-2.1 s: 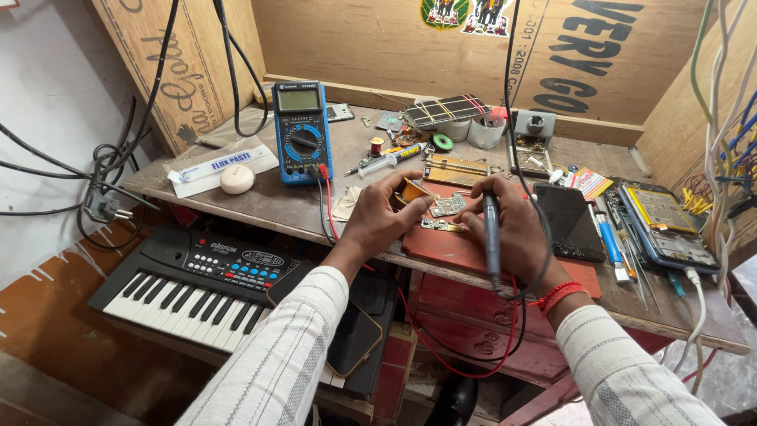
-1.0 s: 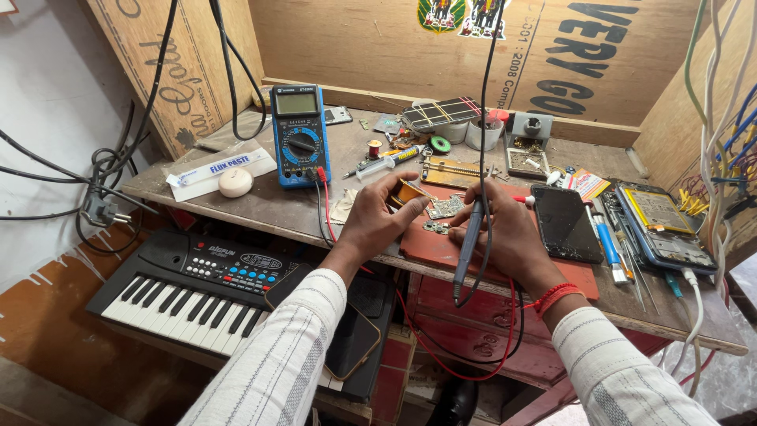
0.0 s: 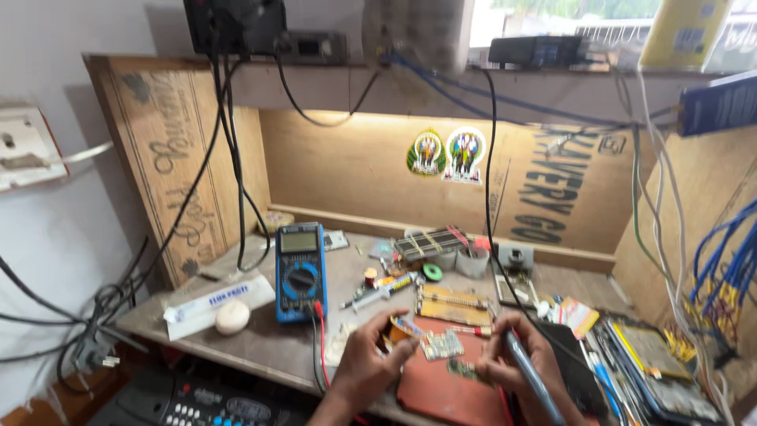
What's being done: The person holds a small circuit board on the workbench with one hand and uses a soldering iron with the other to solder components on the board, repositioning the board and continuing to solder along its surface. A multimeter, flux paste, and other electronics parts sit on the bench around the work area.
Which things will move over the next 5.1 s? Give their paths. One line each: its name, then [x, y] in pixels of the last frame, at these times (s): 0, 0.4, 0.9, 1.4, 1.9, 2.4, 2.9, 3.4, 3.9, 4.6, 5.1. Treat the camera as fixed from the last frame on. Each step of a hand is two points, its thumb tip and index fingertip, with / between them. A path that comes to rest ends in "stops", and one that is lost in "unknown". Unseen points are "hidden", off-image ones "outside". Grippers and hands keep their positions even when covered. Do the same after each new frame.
grey soldering iron: [532, 376] [524, 367] [496, 360] [494, 374] [486, 373] [490, 376] [481, 376] [481, 377] [555, 336] [524, 342] [518, 341]
phone circuit board with silver shields: [441, 346] [441, 346] [443, 345] [442, 345] [441, 348] [441, 361] [440, 362] [443, 369] stops
small narrow circuit board: [464, 370] [466, 374] [478, 345] [477, 358] [477, 358] [477, 358] [477, 358] [477, 358] [477, 358] [477, 358] hidden
right hand: [483, 366]/[495, 334] [480, 367]/[495, 336] [488, 343]/[513, 334] [483, 333]/[492, 330] [469, 345]/[475, 334] [472, 344]/[472, 339] [465, 350]/[471, 334] [464, 349]/[470, 337] [525, 315]/[492, 332] [475, 344]/[472, 332] [470, 349]/[468, 340]

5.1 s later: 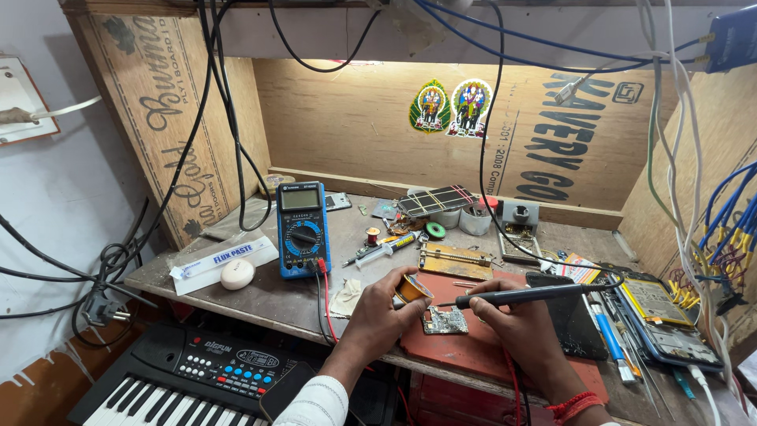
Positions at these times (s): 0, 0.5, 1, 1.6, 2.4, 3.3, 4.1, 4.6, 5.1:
grey soldering iron: [520, 295] [519, 296] [519, 296] [518, 297] [519, 297] [518, 297] [519, 298] [528, 294] [537, 295]
right hand: [473, 303]/[471, 295] [471, 306]/[468, 298] [471, 307]/[468, 298] [471, 307]/[467, 298] [470, 306]/[467, 299] [471, 307]/[468, 299] [472, 307]/[469, 299] [477, 300]/[474, 294] [491, 292]/[486, 302]

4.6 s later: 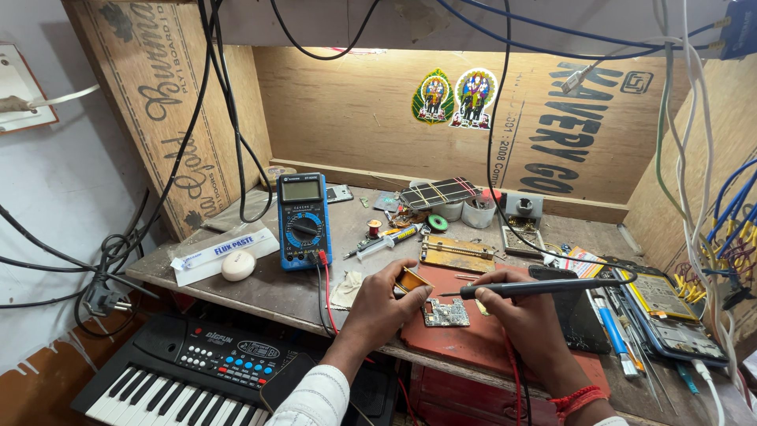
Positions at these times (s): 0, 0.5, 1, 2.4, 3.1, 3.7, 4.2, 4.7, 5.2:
grey soldering iron: [530, 288] [539, 288] [527, 292] [518, 298] stops
left hand: [425, 292]/[415, 266] [428, 300]/[422, 278] [429, 303]/[422, 282] [423, 294]/[417, 277] stops
right hand: [479, 294]/[475, 288] [492, 286]/[487, 296] [480, 294]/[482, 298] [476, 303]/[473, 302] stops

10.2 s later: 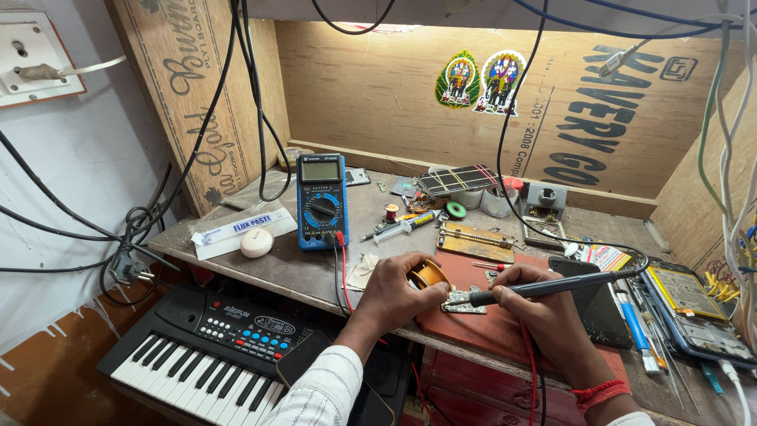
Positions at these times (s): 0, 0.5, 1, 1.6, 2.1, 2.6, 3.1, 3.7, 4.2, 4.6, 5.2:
grey soldering iron: [537, 289] [537, 288] [537, 289] [559, 279] [556, 292] [551, 289] [553, 273] [542, 275] [538, 276] stops
orange solder wire spool: [427, 276] [427, 276] [427, 275] [428, 273] [429, 270] [422, 264] [418, 258] [428, 255] stops
left hand: [447, 288]/[435, 273] [448, 288]/[436, 272] [447, 288]/[435, 272] [446, 284]/[438, 268] [448, 282]/[434, 243] [439, 269]/[414, 254] [431, 272]/[407, 244] [441, 273]/[419, 246] [441, 280]/[422, 252] stops
right hand: [500, 293]/[496, 293] [499, 292]/[495, 292] [498, 292]/[496, 294] [514, 269]/[506, 274] [503, 287]/[501, 276] [507, 286]/[501, 269] [518, 263]/[510, 265] [499, 277]/[492, 271] [496, 280]/[491, 274] [493, 283]/[487, 276] [491, 285]/[486, 277]

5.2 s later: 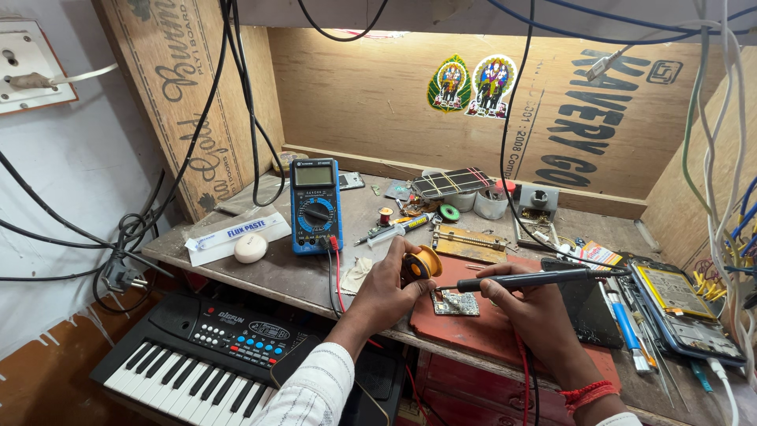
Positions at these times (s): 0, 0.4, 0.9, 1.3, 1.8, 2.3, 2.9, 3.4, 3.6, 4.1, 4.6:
grey soldering iron: [526, 280] [525, 280] [519, 278] [520, 272] [525, 271] [520, 272] [525, 271] [540, 270] [544, 271] [537, 274] [531, 275]
orange solder wire spool: [422, 263] [422, 263] [421, 262] [419, 260] [408, 259] [404, 257] [406, 261] [425, 272] [424, 267] [429, 268] [430, 270]
left hand: [435, 283]/[415, 256] [436, 283]/[414, 257] [433, 280]/[414, 253] [432, 277]/[411, 249] [424, 278]/[406, 243] [419, 274]/[409, 242] [419, 274]/[415, 243] [447, 296]/[434, 252] [448, 294]/[435, 245] stops
right hand: [485, 287]/[479, 279] [483, 286]/[478, 280] [485, 285]/[480, 278] [486, 277]/[483, 271] [488, 274]/[482, 269] [484, 274]/[482, 270] [491, 273]/[486, 270] [507, 268]/[497, 270] [512, 268]/[504, 274] [504, 273]/[501, 275] [498, 274]/[496, 275]

